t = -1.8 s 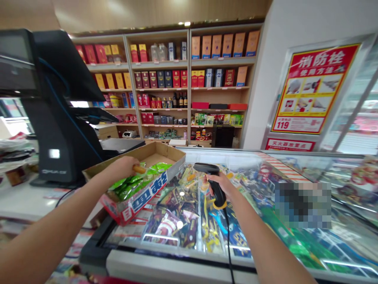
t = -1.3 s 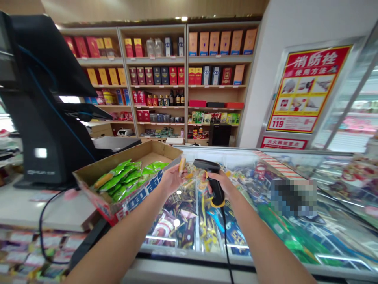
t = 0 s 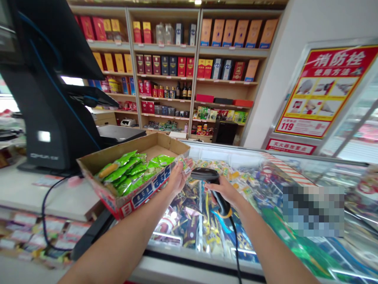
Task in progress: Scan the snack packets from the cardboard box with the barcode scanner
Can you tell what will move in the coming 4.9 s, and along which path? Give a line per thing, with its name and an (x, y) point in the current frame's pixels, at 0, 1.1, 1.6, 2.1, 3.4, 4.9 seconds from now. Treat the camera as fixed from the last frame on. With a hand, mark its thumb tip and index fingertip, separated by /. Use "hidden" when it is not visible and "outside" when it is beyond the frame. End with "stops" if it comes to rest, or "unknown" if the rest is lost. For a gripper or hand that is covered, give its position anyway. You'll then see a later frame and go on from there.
black and yellow barcode scanner: (215, 188) (248, 168) (243, 168) (232, 172) (217, 187) (252, 167)
clear yellow snack packet: (186, 166) (211, 163) hidden hidden hidden hidden
clear yellow snack packet: (108, 170) (108, 170) (108, 170) hidden (185, 166) (229, 162)
left hand: (183, 159)/(186, 160) (216, 161)/(212, 163) (209, 156)/(207, 156) (116, 163)/(114, 160) (190, 165)/(184, 160) (231, 163)/(227, 160)
right hand: (204, 185)/(207, 186) (246, 159)/(245, 163) (240, 159)/(239, 163) (227, 163)/(226, 168) (208, 186)/(210, 186) (250, 159)/(248, 163)

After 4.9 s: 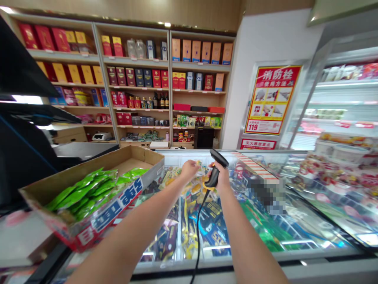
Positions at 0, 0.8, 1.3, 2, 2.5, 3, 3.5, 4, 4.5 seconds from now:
black and yellow barcode scanner: (216, 168) (206, 170) (204, 171) (200, 174) (192, 186) (188, 190) (188, 190) (195, 181) (224, 167)
clear yellow snack packet: hidden hidden hidden (158, 175) (162, 175) (160, 176) (161, 179) (163, 174) (192, 163)
left hand: (202, 167)/(199, 165) (84, 207)/(89, 208) unknown
right hand: (214, 161)/(213, 165) (203, 164)/(201, 168) (201, 165)/(199, 170) (196, 168)/(195, 172) (184, 185)/(185, 186) (179, 190)/(182, 190) (179, 191)/(182, 192) (188, 176)/(190, 179) (223, 159)/(222, 164)

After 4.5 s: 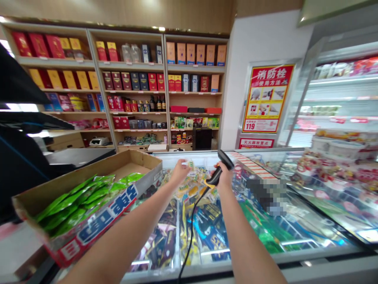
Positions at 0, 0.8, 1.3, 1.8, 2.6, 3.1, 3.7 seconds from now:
black and yellow barcode scanner: (220, 168) (204, 171) (202, 171) (199, 173) (195, 176) (179, 190) (184, 185)
open cardboard box: (92, 202) (92, 202) (91, 200) (81, 200) (76, 200) stops
green snack packet: hidden hidden hidden hidden (140, 176) (146, 177) (150, 180)
left hand: (192, 169)/(187, 163) (58, 226)/(60, 222) (98, 219)/(97, 223) (125, 186)/(113, 191) (151, 173)/(148, 174) (159, 182)/(156, 184) (160, 188)/(158, 186)
right hand: (219, 160)/(219, 165) (200, 165)/(200, 170) (198, 166)/(198, 171) (195, 168)/(196, 172) (189, 171)/(191, 176) (171, 193)/(173, 192) (176, 190)/(180, 189)

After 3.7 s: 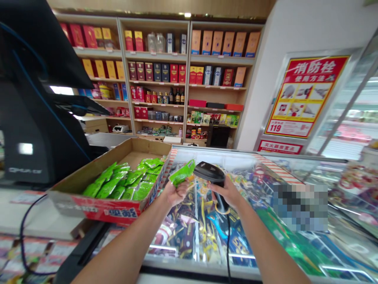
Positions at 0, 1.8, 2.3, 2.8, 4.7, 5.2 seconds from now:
black and yellow barcode scanner: (215, 182) (215, 180) (214, 181) (211, 187) (208, 185) (207, 186)
green snack packet: (182, 173) (180, 185) (180, 185) (180, 185) hidden hidden
green snack packet: hidden hidden (162, 147) (182, 166) (181, 183) (181, 183)
right hand: (207, 186)/(209, 186) (207, 180)/(208, 183) (206, 181)/(208, 184) (203, 190)/(206, 190) (201, 188)/(203, 191) (200, 190)/(202, 192)

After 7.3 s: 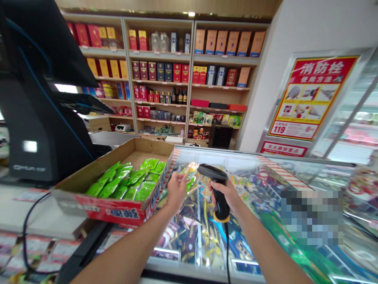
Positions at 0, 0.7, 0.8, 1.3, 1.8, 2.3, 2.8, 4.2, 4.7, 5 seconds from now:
black and yellow barcode scanner: (217, 188) (230, 178) (229, 178) (226, 180) (227, 179) (226, 179) (217, 187) (232, 177) stops
green snack packet: (188, 171) (186, 181) hidden hidden hidden hidden hidden hidden hidden hidden
green snack packet: hidden hidden hidden hidden (156, 153) (197, 165) (186, 170) (197, 190) stops
green snack packet: hidden hidden hidden hidden hidden hidden hidden hidden (161, 167) (167, 159)
left hand: (188, 175)/(183, 179) (186, 178)/(185, 176) (186, 177)/(186, 172) unknown
right hand: (210, 182)/(210, 188) (226, 170)/(223, 174) (225, 170)/(222, 174) (223, 172)/(220, 177) (223, 171)/(220, 177) (222, 172)/(220, 175) (209, 184)/(210, 187) (229, 169)/(226, 174) stops

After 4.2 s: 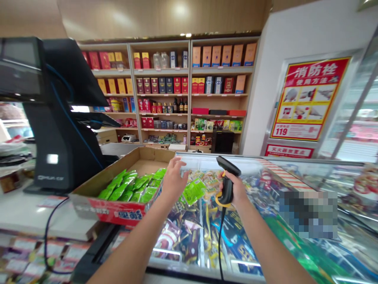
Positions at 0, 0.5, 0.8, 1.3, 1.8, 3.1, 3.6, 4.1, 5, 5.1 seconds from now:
black and yellow barcode scanner: (227, 178) (227, 179) (227, 179) (226, 179) (218, 187) (224, 182) (227, 180) (227, 180) (225, 182) (224, 182)
green snack packet: hidden (163, 172) (168, 164) (179, 147) (189, 178) (197, 174) (198, 180) stops
left hand: (186, 170)/(186, 166) (169, 168)/(163, 166) unknown
right hand: (224, 171)/(222, 176) (224, 171)/(220, 176) (223, 171)/(221, 176) (221, 172)/(219, 176) (210, 184)/(211, 187) (219, 174)/(218, 179) (223, 172)/(221, 177) (223, 172)/(220, 177) (220, 175)/(217, 179) (219, 175)/(216, 179)

